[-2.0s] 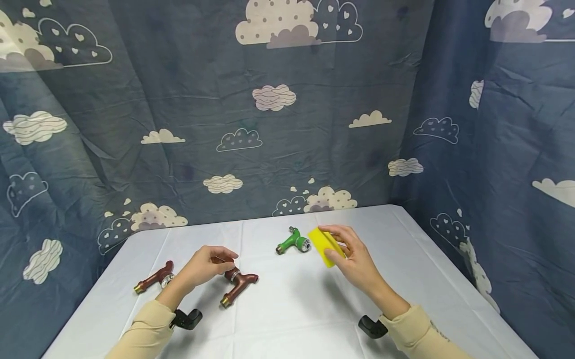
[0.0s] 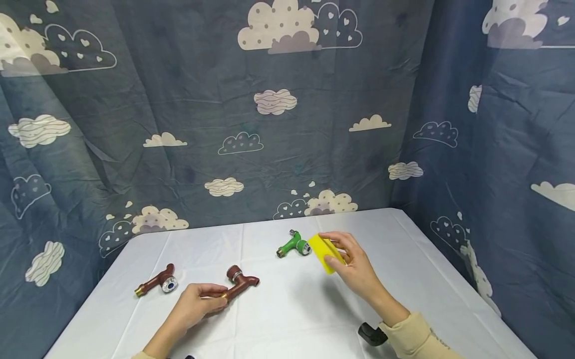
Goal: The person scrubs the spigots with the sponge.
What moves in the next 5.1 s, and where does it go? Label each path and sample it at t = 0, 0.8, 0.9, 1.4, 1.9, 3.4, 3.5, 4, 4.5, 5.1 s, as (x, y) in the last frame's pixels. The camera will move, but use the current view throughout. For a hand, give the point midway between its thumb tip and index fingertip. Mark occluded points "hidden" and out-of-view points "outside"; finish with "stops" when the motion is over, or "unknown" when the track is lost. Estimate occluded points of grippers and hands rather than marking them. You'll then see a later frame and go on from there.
yellow sponge: (326, 253) (314, 252) (311, 252) (299, 251) (293, 253) (305, 239) (305, 239) (285, 251) (282, 253) (298, 244)
dark red spigot: (240, 285) (263, 260) (267, 258) (279, 255) (280, 242) (283, 244) (283, 244) (272, 233) (269, 230) (264, 229)
left hand: (237, 294) (261, 270) (265, 269) (283, 264) (287, 260) (285, 261) (286, 262) (285, 261) (279, 256) (267, 246)
right hand: (329, 244) (316, 246) (313, 247) (300, 250) (292, 257) (308, 232) (307, 232) (287, 253) (284, 257) (299, 246)

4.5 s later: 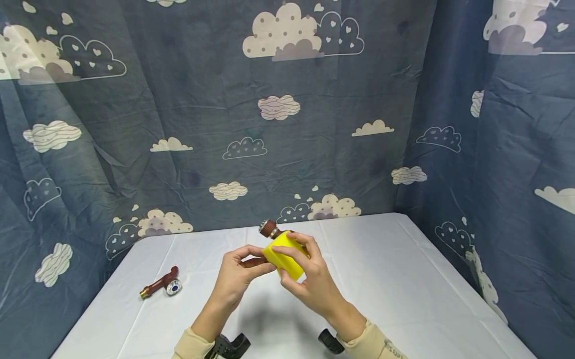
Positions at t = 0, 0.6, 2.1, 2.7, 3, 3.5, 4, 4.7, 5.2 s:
yellow sponge: (285, 255) (300, 247) (289, 253) (300, 244) (307, 241) (310, 239) (315, 236) (316, 235) (295, 245)
dark red spigot: (272, 233) (267, 232) (274, 234) (282, 251) (285, 249) (292, 250) (293, 244) (293, 242) (282, 228)
left hand: (282, 259) (270, 248) (286, 260) (286, 259) (284, 259) (287, 264) (289, 260) (290, 257) (286, 252)
right hand: (287, 259) (301, 249) (291, 257) (302, 247) (310, 240) (317, 231) (318, 230) (319, 231) (300, 247)

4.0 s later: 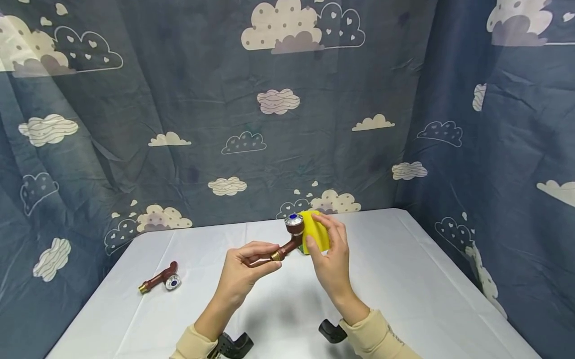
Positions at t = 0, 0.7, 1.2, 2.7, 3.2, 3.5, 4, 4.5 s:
yellow sponge: (314, 231) (316, 230) (295, 240) (310, 233) (311, 228) (314, 225) (309, 229) (306, 231)
dark red spigot: (293, 239) (293, 237) (281, 223) (281, 228) (283, 230) (290, 237) (295, 244) (292, 257)
left hand: (288, 255) (290, 252) (285, 248) (277, 241) (275, 241) (288, 249) (297, 256) (298, 255)
right hand: (317, 225) (319, 227) (299, 242) (313, 230) (323, 220) (327, 218) (320, 223) (312, 233)

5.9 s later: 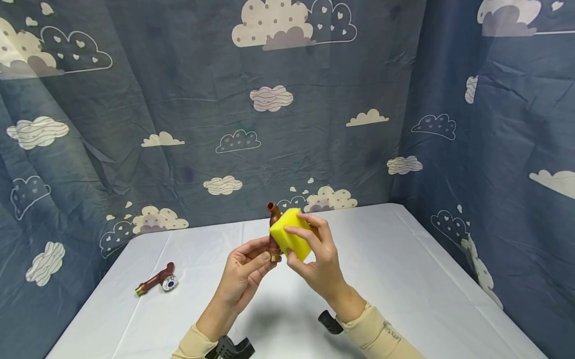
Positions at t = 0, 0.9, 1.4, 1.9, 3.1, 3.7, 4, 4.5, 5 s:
yellow sponge: (292, 234) (292, 236) (279, 245) (274, 254) (290, 238) (297, 232) (292, 236) stops
dark red spigot: (274, 221) (271, 230) (267, 220) (257, 230) (266, 248) (267, 251) (269, 253) (267, 244) (269, 249)
left hand: (279, 245) (280, 245) (276, 244) (265, 238) (274, 241) (275, 249) (274, 248) (272, 240) (280, 244)
right hand: (297, 239) (297, 235) (285, 250) (278, 263) (294, 246) (306, 225) (304, 227) (300, 230) (296, 238)

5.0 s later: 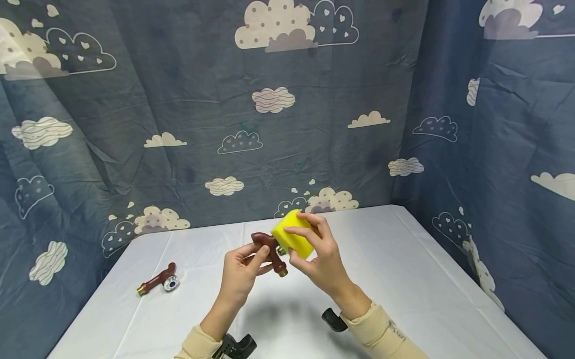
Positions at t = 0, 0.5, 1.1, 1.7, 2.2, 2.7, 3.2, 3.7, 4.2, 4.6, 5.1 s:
yellow sponge: (294, 234) (297, 247) (303, 244) (308, 238) (316, 229) stops
dark red spigot: (270, 249) (279, 258) (272, 248) (244, 241) (244, 252) (242, 256) (243, 259) stops
left hand: (281, 245) (283, 263) (274, 250) (249, 239) (249, 248) (247, 253) (247, 259) (242, 263) (215, 254) (182, 258) (168, 274)
right hand: (298, 239) (302, 241) (311, 236) (318, 229) (328, 218) (331, 215) (331, 215) (330, 216) stops

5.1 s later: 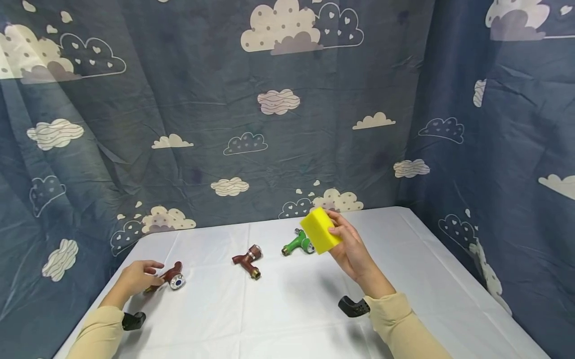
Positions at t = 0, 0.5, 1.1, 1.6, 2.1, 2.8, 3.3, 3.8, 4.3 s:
yellow sponge: (321, 230) (320, 231) (320, 232) (319, 232) (319, 233) (321, 231) (322, 229) (314, 234) (308, 241)
dark red spigot: (167, 277) (168, 276) (168, 277) (170, 275) (176, 270) (211, 247) (249, 247) (280, 254) (291, 255)
left hand: (174, 273) (170, 280) (168, 283) (167, 277) (171, 271) (207, 249) (241, 249) (270, 256) (283, 258)
right hand: (333, 220) (331, 221) (330, 222) (331, 223) (331, 223) (332, 221) (332, 220) (321, 226) (311, 234)

